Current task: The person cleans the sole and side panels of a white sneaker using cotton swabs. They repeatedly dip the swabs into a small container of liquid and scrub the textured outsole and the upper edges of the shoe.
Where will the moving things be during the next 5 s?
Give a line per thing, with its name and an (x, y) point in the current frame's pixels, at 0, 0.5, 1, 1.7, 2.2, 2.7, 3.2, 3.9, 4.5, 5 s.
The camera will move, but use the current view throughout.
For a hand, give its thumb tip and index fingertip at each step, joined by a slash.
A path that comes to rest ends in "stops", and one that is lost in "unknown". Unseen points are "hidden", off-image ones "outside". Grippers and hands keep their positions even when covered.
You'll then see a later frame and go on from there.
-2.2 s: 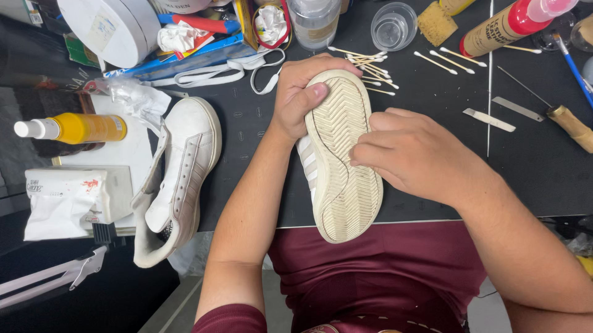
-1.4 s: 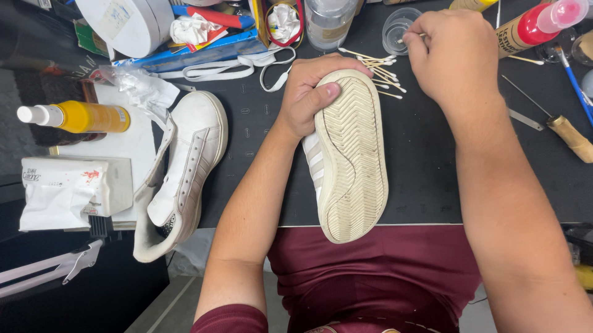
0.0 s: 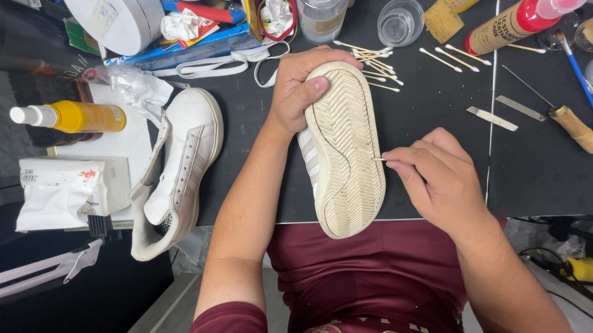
wooden cotton swab: (387, 160) (381, 159) (382, 169) (366, 158) (417, 120) hidden hidden hidden hidden hidden
wooden cotton swab: (441, 60) (441, 60) (441, 60) (441, 60) (441, 60) (441, 60) (433, 79) (464, 28) (431, 14) (422, 154)
right hand: (387, 165)/(387, 156) (390, 166)/(385, 156) (371, 166)/(373, 160) (371, 162)/(365, 155) (408, 125)/(410, 118) (431, 73)/(433, 63) (441, 85)/(446, 83) (452, 37)/(460, 26) (421, 19)/(430, 17) (422, 159)/(434, 157)

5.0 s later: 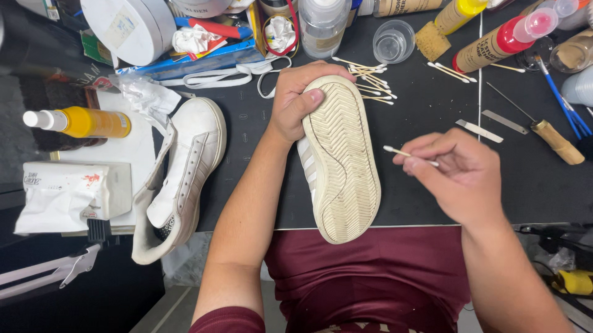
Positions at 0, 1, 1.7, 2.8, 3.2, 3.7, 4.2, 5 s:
wooden cotton swab: (411, 156) (377, 171) (375, 171) (368, 173) (407, 44) (411, 43) (383, 176) (381, 175)
right hand: (412, 162)/(422, 160) (381, 182)/(374, 164) (375, 176)/(371, 164) (363, 178)/(365, 170) (400, 39)/(405, 44) (401, 45)/(404, 46) (376, 175)/(375, 167) (373, 175)/(377, 167)

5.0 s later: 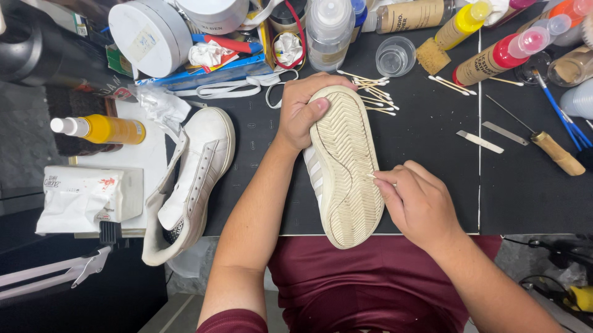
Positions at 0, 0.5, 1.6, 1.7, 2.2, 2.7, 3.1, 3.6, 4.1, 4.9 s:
wooden cotton swab: (385, 180) (372, 177) (411, 165) (424, 137) (409, 59) (414, 95) (385, 183) (383, 187) (375, 188) (391, 185)
right hand: (377, 181)/(381, 173) (366, 176)/(368, 171) (403, 164)/(407, 159) (417, 139)/(421, 135) (407, 61)/(411, 60) (409, 99)/(413, 97) (382, 185)/(380, 175) (377, 191)/(378, 179) (367, 185)/(368, 177) (379, 180)/(382, 175)

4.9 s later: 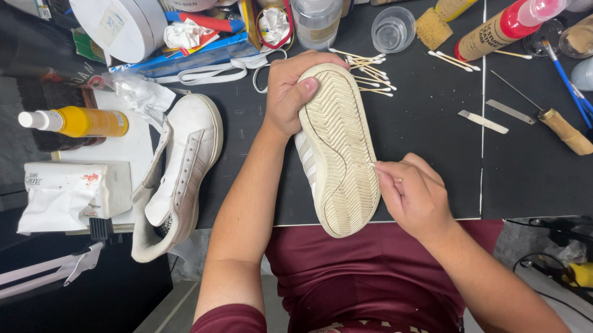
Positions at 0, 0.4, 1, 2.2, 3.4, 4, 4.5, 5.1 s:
wooden cotton swab: (389, 174) (369, 170) (465, 129) (354, 93) stops
wooden cotton swab: (459, 61) (459, 61) (459, 61) (457, 66) (412, 25) (406, 104) (390, 160) (379, 167)
left hand: (313, 82)/(343, 64) (306, 81)/(339, 62) (304, 85)/(337, 63) (286, 100)/(318, 60) (294, 98)/(325, 62) (292, 95)/(323, 59) stops
right hand: (377, 169)/(380, 163) (362, 168)/(362, 161) (461, 125)/(466, 127) (468, 80)/(470, 77) (406, 30)/(411, 27) (403, 110)/(398, 97) (388, 165)/(386, 157) (374, 174)/(371, 164)

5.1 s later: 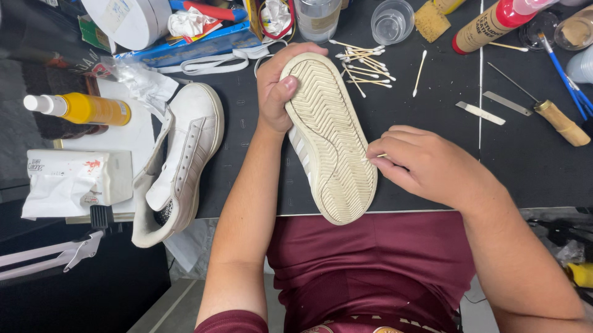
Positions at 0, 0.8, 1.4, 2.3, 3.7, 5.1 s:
wooden cotton swab: (380, 156) (378, 151) (408, 27) (383, 147) (379, 166) (379, 157)
right hand: (375, 163)/(373, 153) (376, 156)/(374, 148) (407, 29)/(411, 28) (376, 157)/(375, 147) (366, 162)/(369, 157) (377, 167)/(374, 156)

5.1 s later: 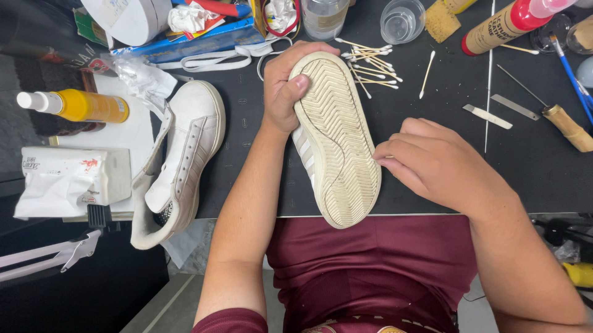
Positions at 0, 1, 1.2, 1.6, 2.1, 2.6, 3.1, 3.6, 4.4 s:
wooden cotton swab: (385, 157) (386, 157) (383, 165) (366, 160) (390, 145) (421, 19) (413, 20) (391, 163) (382, 163)
right hand: (382, 168)/(379, 156) (378, 162)/(381, 155) (371, 163)/(374, 159) (360, 166)/(360, 157) (381, 150)/(380, 142) (420, 19)/(429, 22) (413, 21)/(420, 17) (390, 171)/(386, 161) (384, 174)/(380, 160)

